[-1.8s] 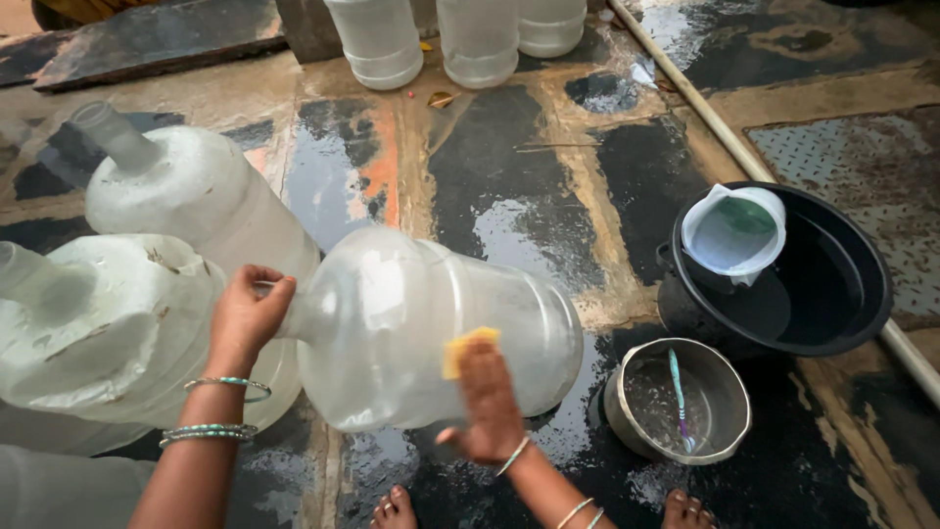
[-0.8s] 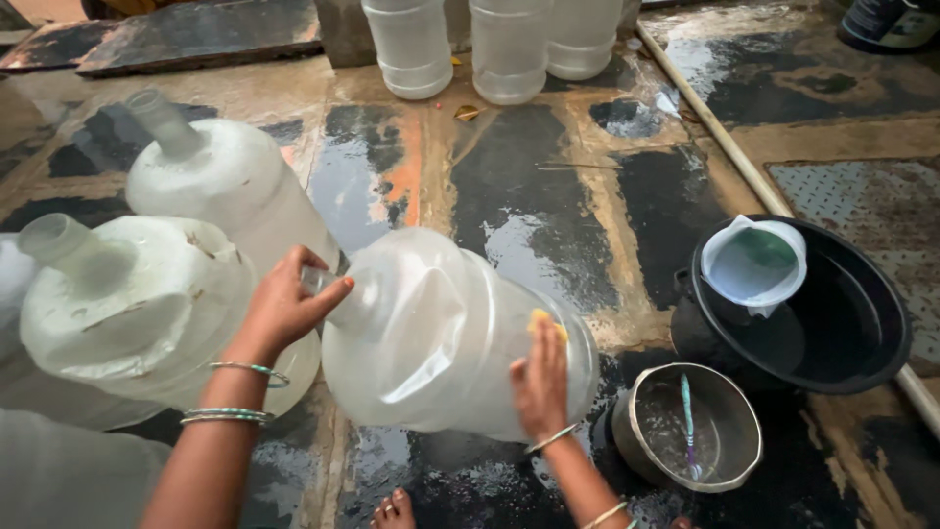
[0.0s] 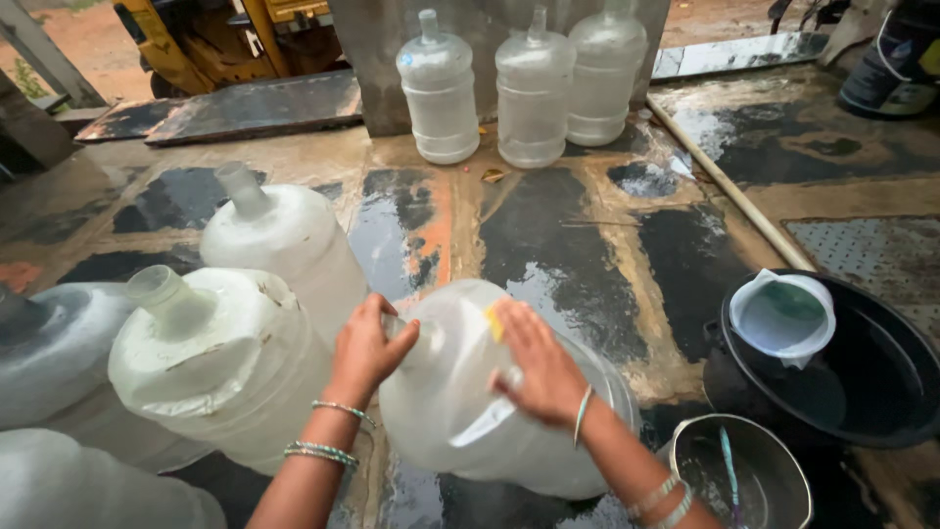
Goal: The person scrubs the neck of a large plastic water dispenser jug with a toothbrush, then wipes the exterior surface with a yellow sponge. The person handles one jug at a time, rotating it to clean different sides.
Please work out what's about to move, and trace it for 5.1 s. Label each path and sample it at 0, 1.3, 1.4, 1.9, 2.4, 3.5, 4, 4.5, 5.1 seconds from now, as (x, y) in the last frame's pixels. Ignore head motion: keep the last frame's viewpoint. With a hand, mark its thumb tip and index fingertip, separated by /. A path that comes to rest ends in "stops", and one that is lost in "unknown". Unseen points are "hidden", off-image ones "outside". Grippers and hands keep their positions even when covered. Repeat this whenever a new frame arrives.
yellow sponge: (496, 323) (482, 377) (497, 397) (510, 397) (542, 305) (540, 354) (566, 373) (619, 434) (551, 350)
left hand: (415, 325)/(388, 315) (437, 322)/(406, 307) (436, 323)/(406, 309) (420, 322)/(387, 319) (436, 324)/(407, 314) (413, 340)/(393, 323) (402, 329)/(379, 321) (396, 322)/(373, 322) (397, 328)/(367, 323)
right hand: (485, 381)/(504, 304) (481, 403)/(493, 354) (487, 432)/(503, 381) (461, 465)/(503, 382) (561, 308)/(553, 303) (559, 409)/(548, 355) (553, 432)/(564, 370) (662, 418)/(635, 412) (564, 392)/(556, 353)

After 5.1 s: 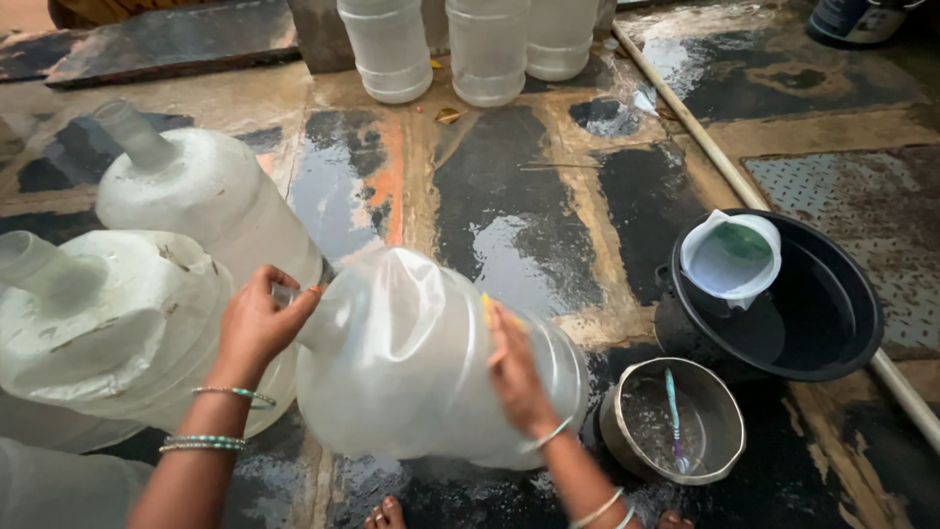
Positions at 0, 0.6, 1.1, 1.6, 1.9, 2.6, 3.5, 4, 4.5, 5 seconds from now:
large clear plastic water jug: (433, 361) (428, 353) (424, 340) (444, 364) (464, 359) (427, 347) (433, 344) (431, 350) (411, 354) (430, 403)
yellow sponge: (489, 310) (518, 333) (567, 354) (599, 354) (607, 338) (548, 369) hidden hidden (500, 316) (510, 323)
left hand: (317, 293)/(285, 289) (303, 291)/(285, 295) (311, 297)/(281, 277) (295, 316)/(273, 318) (337, 308)/(294, 308) (504, 316)/(492, 286) (503, 306)/(497, 282) (504, 302)/(499, 280) (470, 297)/(462, 300) (364, 357)/(340, 335)
right hand: (500, 355)/(497, 312) (502, 368)/(516, 342) (552, 371)/(574, 347) (568, 349)/(569, 348) (568, 344)/(596, 339) (518, 421)/(557, 373) (583, 344)/(530, 348) (561, 368)/(548, 373) (481, 354)/(493, 317) (485, 344)/(519, 313)

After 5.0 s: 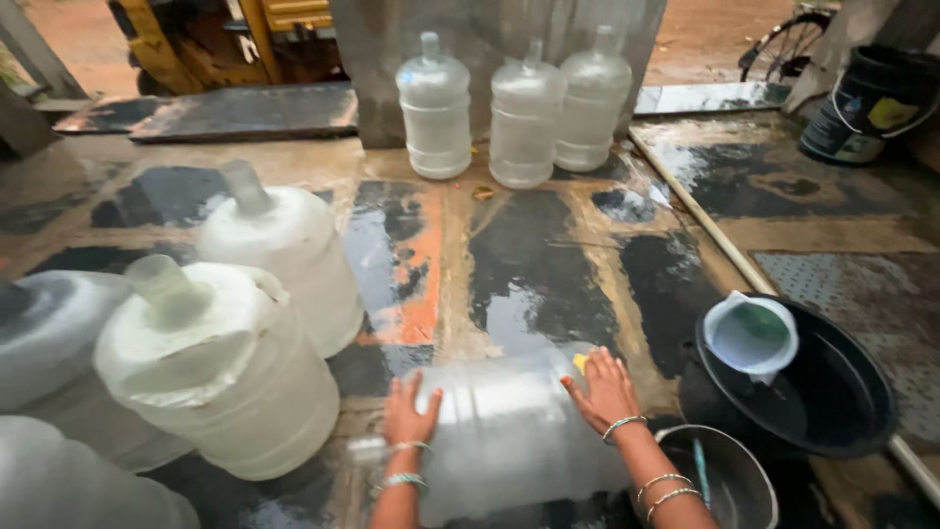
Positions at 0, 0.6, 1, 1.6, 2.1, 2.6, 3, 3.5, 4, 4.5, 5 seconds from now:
large clear plastic water jug: (507, 438) (523, 427) (538, 417) (541, 415) (533, 415) (539, 406) (539, 405) (541, 394) (525, 394) (535, 405) (542, 388)
yellow sponge: (583, 361) (594, 346) (571, 355) (535, 368) (505, 379) (645, 369) (662, 375) (506, 384) (603, 345) (547, 368) (485, 401)
left hand: (441, 392)/(417, 371) (454, 385)/(432, 366) (455, 383)/(435, 365) (443, 379)/(436, 364) (440, 375)/(434, 360) (422, 384)/(412, 384) (438, 386)/(409, 410) (453, 380)/(407, 394) (442, 385)/(403, 389) (441, 384)/(406, 390) (453, 374)/(424, 359)
right hand: (562, 380)/(589, 353) (560, 362)/(591, 328) (453, 368)/(464, 354) (446, 399)/(452, 370) (478, 421)/(498, 375) (614, 394)/(658, 355) (640, 358)/(662, 371) (473, 400)/(486, 367) (554, 360)/(594, 346) (530, 404)/(544, 374) (517, 400)/(544, 360)

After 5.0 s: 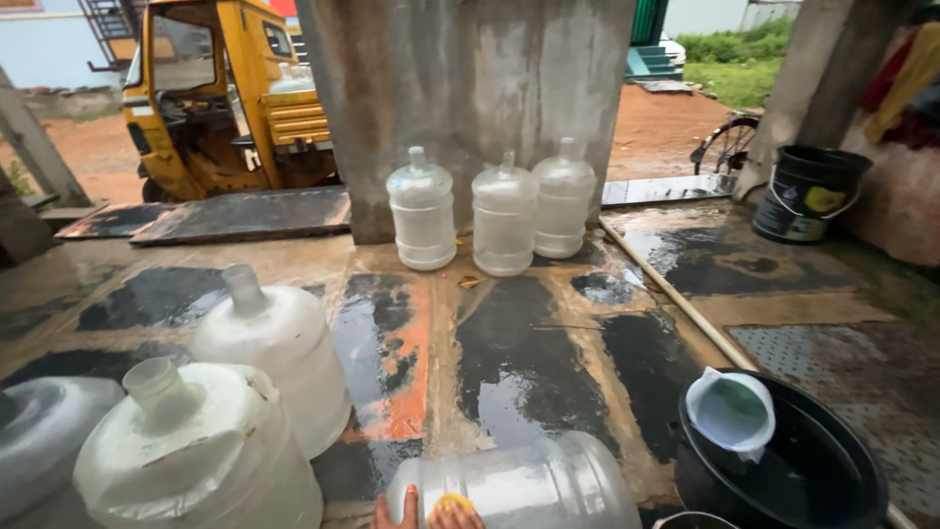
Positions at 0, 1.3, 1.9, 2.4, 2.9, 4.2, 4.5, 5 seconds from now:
large clear plastic water jug: (511, 491) (513, 505) (518, 522) (514, 525) (507, 528) (496, 514) (500, 518) (492, 518)
yellow sponge: (454, 506) (460, 482) (453, 479) (502, 455) (556, 479) (511, 463) (530, 466) (595, 475)
left hand: (423, 476)/(394, 460) (424, 496)/(398, 467) (422, 485)/(405, 463) (419, 487)/(404, 466) (416, 497)/(398, 472) (408, 484)/(371, 502) (411, 482)/(377, 497) (409, 478)/(375, 492)
right hand: (485, 504)/(513, 460) (450, 510)/(453, 478) (415, 525)/(429, 477) (486, 452)/(512, 457) (526, 524)/(558, 478) (481, 509)/(508, 460) (489, 503)/(526, 463) (566, 518)/(601, 467)

